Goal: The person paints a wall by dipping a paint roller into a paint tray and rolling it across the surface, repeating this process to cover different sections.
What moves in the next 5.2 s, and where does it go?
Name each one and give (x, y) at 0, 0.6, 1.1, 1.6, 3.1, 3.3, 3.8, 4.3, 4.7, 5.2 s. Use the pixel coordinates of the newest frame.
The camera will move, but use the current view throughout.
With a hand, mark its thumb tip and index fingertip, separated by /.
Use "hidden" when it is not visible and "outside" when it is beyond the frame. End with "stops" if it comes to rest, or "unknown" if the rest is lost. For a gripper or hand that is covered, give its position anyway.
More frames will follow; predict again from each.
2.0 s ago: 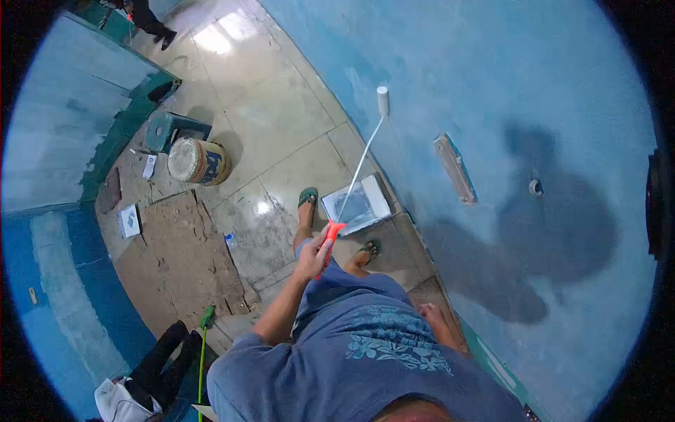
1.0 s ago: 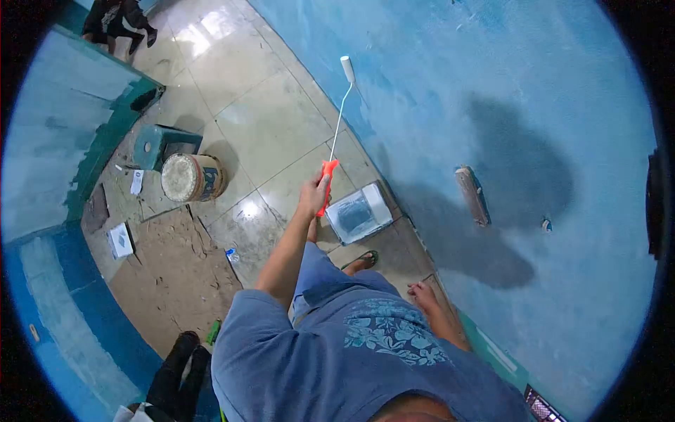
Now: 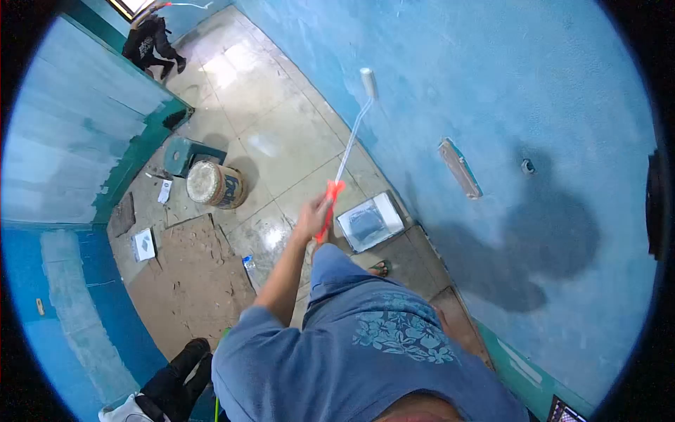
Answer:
paint roller with orange handle: (346, 156) (304, 92) (302, 105) (284, 65) (273, 50) (277, 72) (283, 75) (267, 141) (314, 175) (319, 180)
left hand: (330, 199)/(330, 190) (298, 113)/(301, 115) (267, 145)/(273, 143) (277, 84)/(282, 87) (268, 66)/(273, 69) (255, 102)/(260, 106) (272, 99)/(275, 101) (258, 157)/(258, 163) (297, 197)/(294, 200) (305, 209)/(303, 207)
right hand: (423, 308)/(421, 310) (398, 283)/(396, 285) (360, 256)/(358, 259) (359, 250)/(357, 253) (356, 234)/(354, 236) (353, 241)/(350, 243) (366, 226)/(363, 228) (348, 311)/(350, 308) (333, 328)/(337, 324) (358, 313)/(357, 316)

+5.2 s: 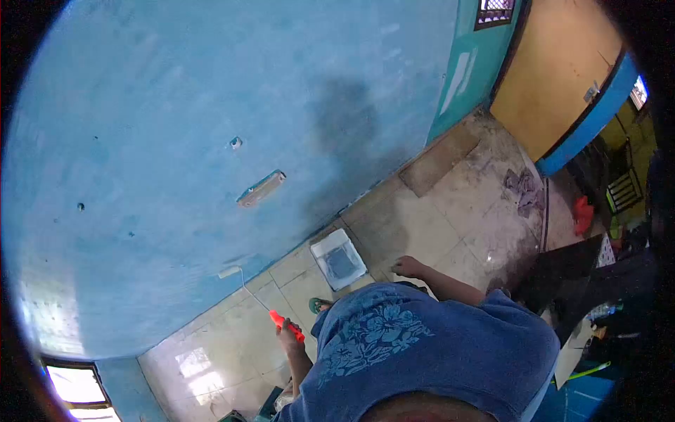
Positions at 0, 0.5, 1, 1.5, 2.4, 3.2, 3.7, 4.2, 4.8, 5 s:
paint roller with orange handle: (263, 305) (257, 313) (265, 309) (258, 320) (229, 336) (248, 294) (228, 302) (226, 307) (283, 335) (309, 313)
left hand: (287, 318)/(286, 320) (293, 329)/(291, 331) (299, 334)/(296, 334) (287, 337)/(289, 333) (267, 371)/(261, 374) (269, 313)/(267, 310) (239, 314)/(244, 312) (238, 322)/(242, 319) (300, 358)/(297, 359) (328, 345)/(318, 340)
right hand: (390, 271)/(397, 271) (345, 317)/(314, 302) outside (341, 342)/(321, 335) (359, 266)/(361, 268) (386, 268)/(389, 270) (363, 292)/(370, 293) (337, 289)/(341, 291) (377, 258)/(381, 260) (410, 246)/(412, 249)

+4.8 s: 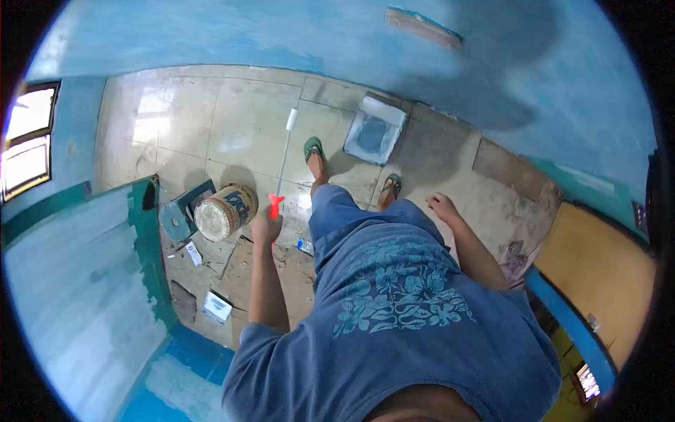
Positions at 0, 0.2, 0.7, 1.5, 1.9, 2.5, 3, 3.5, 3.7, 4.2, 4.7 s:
paint roller with orange handle: (282, 174) (328, 177) (359, 176) (366, 155) (376, 161) (385, 149) (383, 158) (375, 180) (378, 173) (386, 159) (383, 163)
left hand: (279, 215)/(273, 210) (316, 226)/(310, 211) (345, 215)/(343, 204) (365, 189)/(361, 179) (367, 196)/(366, 186) (379, 179)/(378, 168) (376, 191)/(375, 179) (367, 216)/(367, 202) (370, 209)/(371, 195) (381, 195)/(381, 182) (380, 196)/(379, 184)
right hand: (429, 199)/(428, 202) (453, 219)/(451, 221) (442, 236)/(441, 237) (434, 212)/(434, 214) (534, 193)/(518, 188) (476, 185)/(470, 190) (470, 244)/(471, 246) (462, 226)/(462, 230) stops

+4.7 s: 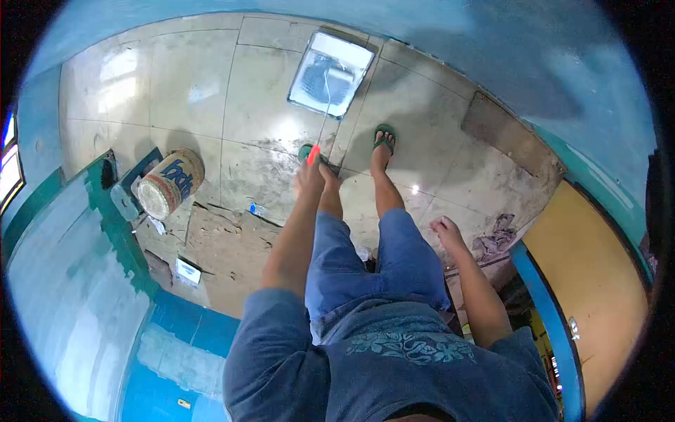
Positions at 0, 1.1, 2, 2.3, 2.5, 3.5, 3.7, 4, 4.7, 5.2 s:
paint roller with orange handle: (323, 124) (323, 127) (195, 147) (217, 127) (206, 95) (168, 60) (172, 51) (188, 42) (198, 43) (170, 62)
left hand: (317, 172)/(316, 154) (321, 172)/(309, 169) (237, 229)/(226, 210) (244, 189)/(236, 170) (232, 161)/(229, 140) (166, 100)/(175, 92) (172, 75)/(181, 70) (190, 56)/(197, 53) (198, 60)/(206, 56) (161, 101)/(174, 91)
right hand: (434, 222)/(433, 226) (435, 219)/(433, 222) (417, 241)/(420, 241) (423, 211)/(425, 213) (412, 181)/(412, 183) (319, 154)/(321, 161) (319, 148)/(324, 155) (328, 162)/(330, 167) (325, 158)/(326, 162) (323, 163)/(324, 169)

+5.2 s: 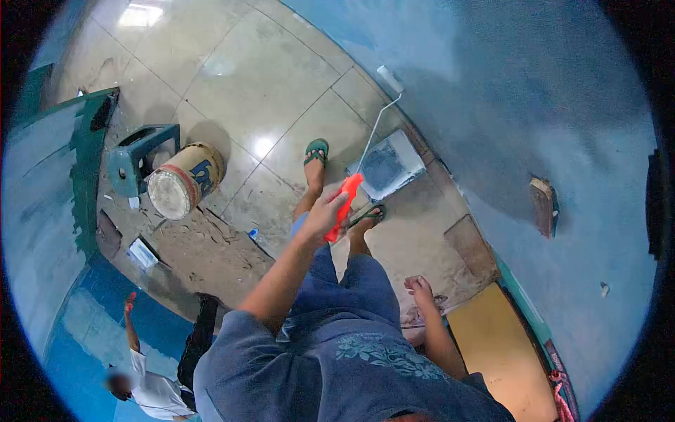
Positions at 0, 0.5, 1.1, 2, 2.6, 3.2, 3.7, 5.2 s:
paint roller with orange handle: (365, 153) (362, 131) (353, 126) (325, 94) (334, 121) (345, 137) (370, 155) (368, 148)
left hand: (347, 195)/(350, 183) (352, 159)/(356, 156) (351, 166)/(351, 159) (331, 128)/(330, 122) (328, 164)/(330, 155) (333, 195)/(337, 183) (373, 201)/(370, 182) (357, 228)/(352, 207)
right hand: (411, 281)/(407, 282) (412, 284)/(408, 284) (408, 279)/(404, 279) (400, 286)/(396, 286) (398, 275)/(394, 276) (381, 282)/(377, 283) (387, 295)/(384, 295) (391, 300)/(388, 300)

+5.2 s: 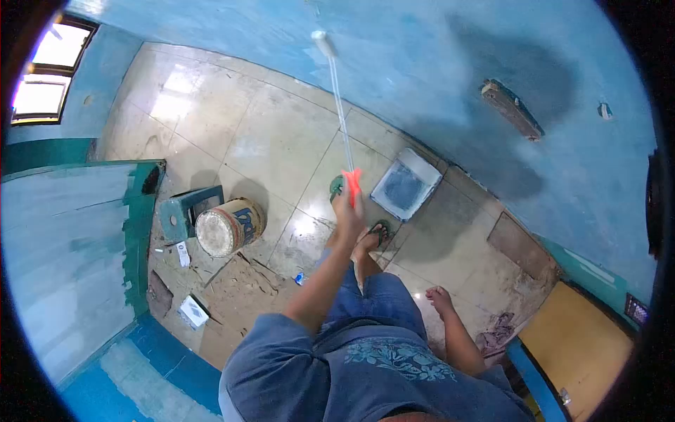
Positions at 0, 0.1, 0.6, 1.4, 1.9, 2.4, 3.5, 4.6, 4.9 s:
paint roller with orange handle: (343, 124) (326, 121) (399, 172) (375, 154) (350, 133) (350, 136) (373, 145) (388, 156) (291, 115)
left hand: (359, 194)/(348, 176) (342, 162)/(335, 152) (377, 260)/(373, 239) (347, 241)/(342, 221) (362, 208)/(350, 190) (345, 228)/(336, 205) (369, 243)/(364, 225) (346, 256)/(343, 235) (291, 197)/(283, 178)

